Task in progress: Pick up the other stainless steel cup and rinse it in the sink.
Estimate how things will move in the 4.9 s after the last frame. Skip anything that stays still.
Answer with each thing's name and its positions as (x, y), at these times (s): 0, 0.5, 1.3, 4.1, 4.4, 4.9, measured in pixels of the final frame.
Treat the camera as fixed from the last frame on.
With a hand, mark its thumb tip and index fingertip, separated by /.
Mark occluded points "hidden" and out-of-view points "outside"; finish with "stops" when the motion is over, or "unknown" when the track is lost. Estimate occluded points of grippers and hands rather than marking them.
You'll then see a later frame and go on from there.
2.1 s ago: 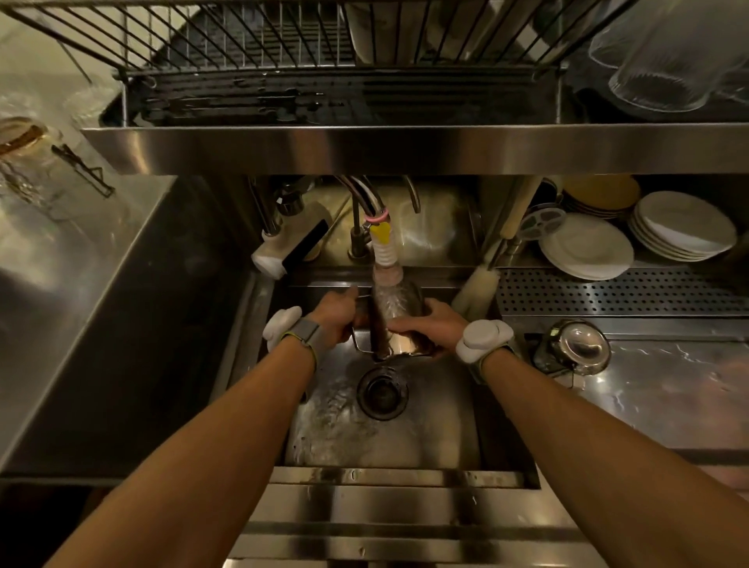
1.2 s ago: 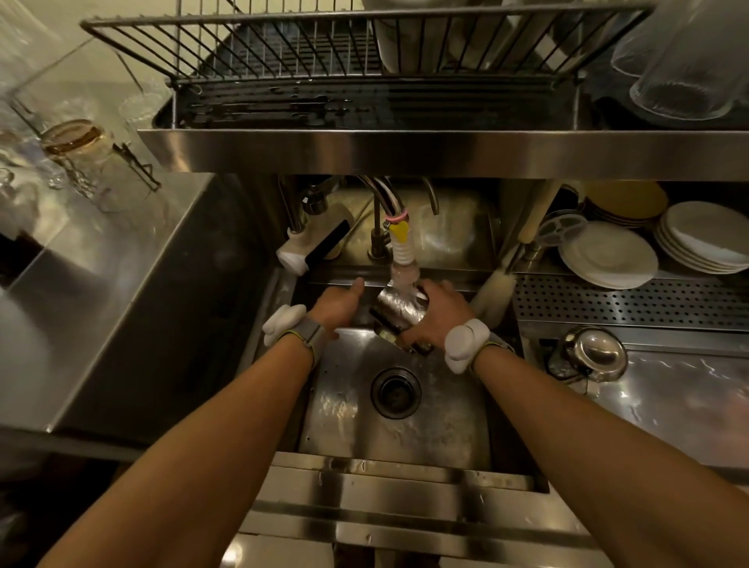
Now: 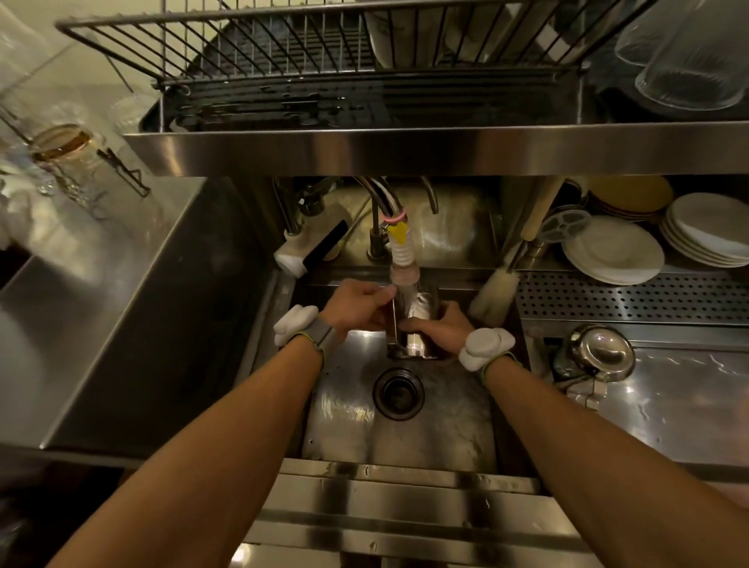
left hand: (392, 289)/(394, 300) (400, 309)/(397, 306) (399, 304)/(399, 311) (409, 295)/(412, 319) (385, 270)/(402, 306) (382, 266)/(404, 309)
right hand: (392, 324)/(427, 307) (406, 327)/(431, 306) (409, 303)/(415, 319) (441, 287)/(434, 301) (437, 298)/(432, 311) (429, 283)/(418, 312)

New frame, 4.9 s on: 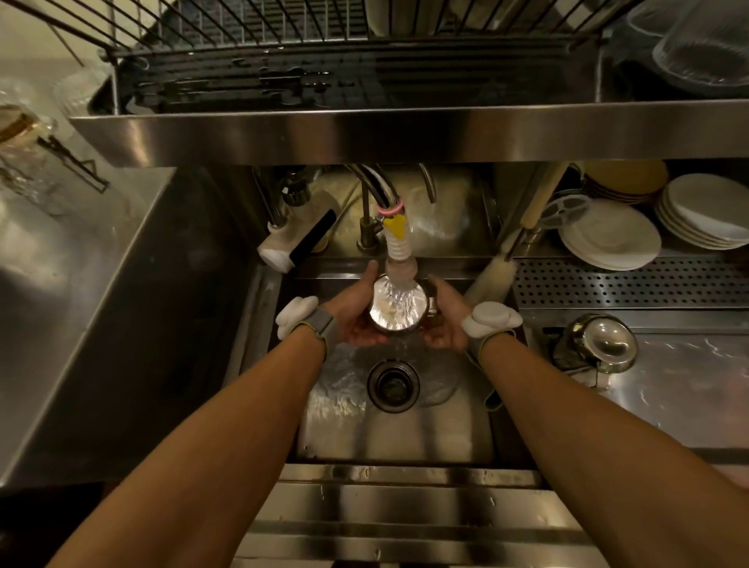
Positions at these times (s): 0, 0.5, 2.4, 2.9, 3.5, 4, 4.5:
large stainless steel cup: (399, 305) (398, 303) (399, 318) (401, 321) (400, 331) (414, 318) (414, 316)
right hand: (425, 275)/(413, 305) (426, 274)/(410, 309) (432, 292)/(424, 297) (432, 296)/(422, 301) (413, 277)/(420, 286) (400, 304)/(411, 309) (395, 308)/(422, 278)

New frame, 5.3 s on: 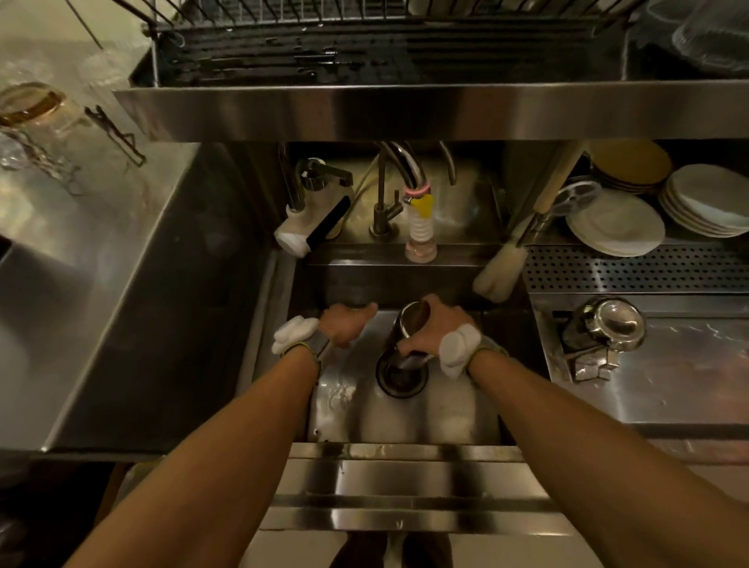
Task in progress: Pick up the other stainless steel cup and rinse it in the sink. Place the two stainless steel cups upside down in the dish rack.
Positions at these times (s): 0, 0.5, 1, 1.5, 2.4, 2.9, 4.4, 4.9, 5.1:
large stainless steel cup: (408, 336) (387, 336) (411, 337) (523, 308) outside (511, 302) (454, 343) (470, 195) outside
small stainless steel cup: (605, 326) (605, 326) (605, 326) (609, 327) (617, 331) (419, 346) (367, 337) (258, 148) outside
left hand: (381, 303)/(364, 326) (402, 313)/(388, 321) (384, 295)/(372, 316) (469, 294)/(451, 305) (664, 337)/(604, 287) (453, 359)/(403, 307) (389, 370)/(380, 289) (303, 164)/outside unknown
right hand: (395, 350)/(420, 305) (386, 360)/(409, 285) (401, 360)/(425, 302) (503, 309)/(516, 257) (743, 340)/(742, 289) (499, 331)/(514, 256) (436, 369)/(456, 295) (411, 177)/(457, 65) unknown

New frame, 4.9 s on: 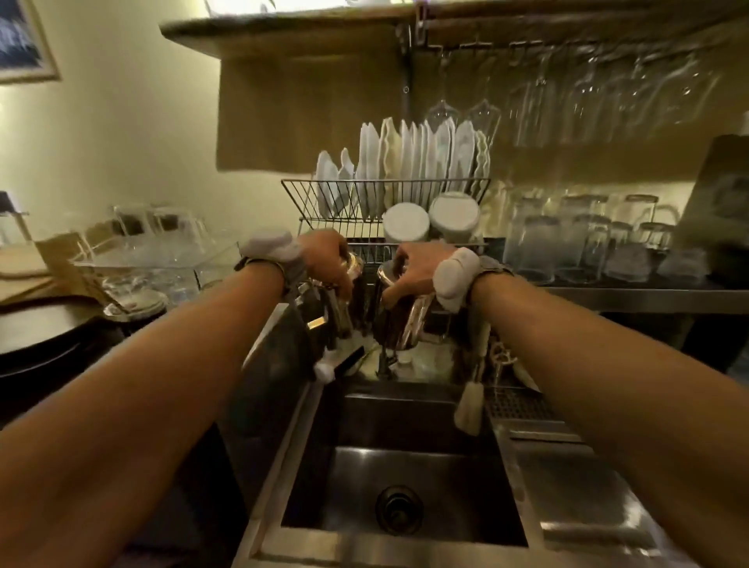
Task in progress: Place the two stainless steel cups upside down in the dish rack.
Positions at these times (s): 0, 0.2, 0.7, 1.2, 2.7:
large stainless steel cup: (400, 307) (381, 237) (333, 188) (329, 203) (341, 220)
small stainless steel cup: (339, 293) (317, 218) (289, 197) (295, 209) (308, 222)
left hand: (353, 295)/(350, 259) (324, 212)/(328, 180) (293, 206)/(302, 173) (299, 231)/(303, 201) (332, 223)/(322, 206)
right hand: (380, 298)/(396, 275) (354, 220)/(378, 209) (306, 186)/(334, 153) (312, 220)/(341, 182) (335, 238)/(349, 207)

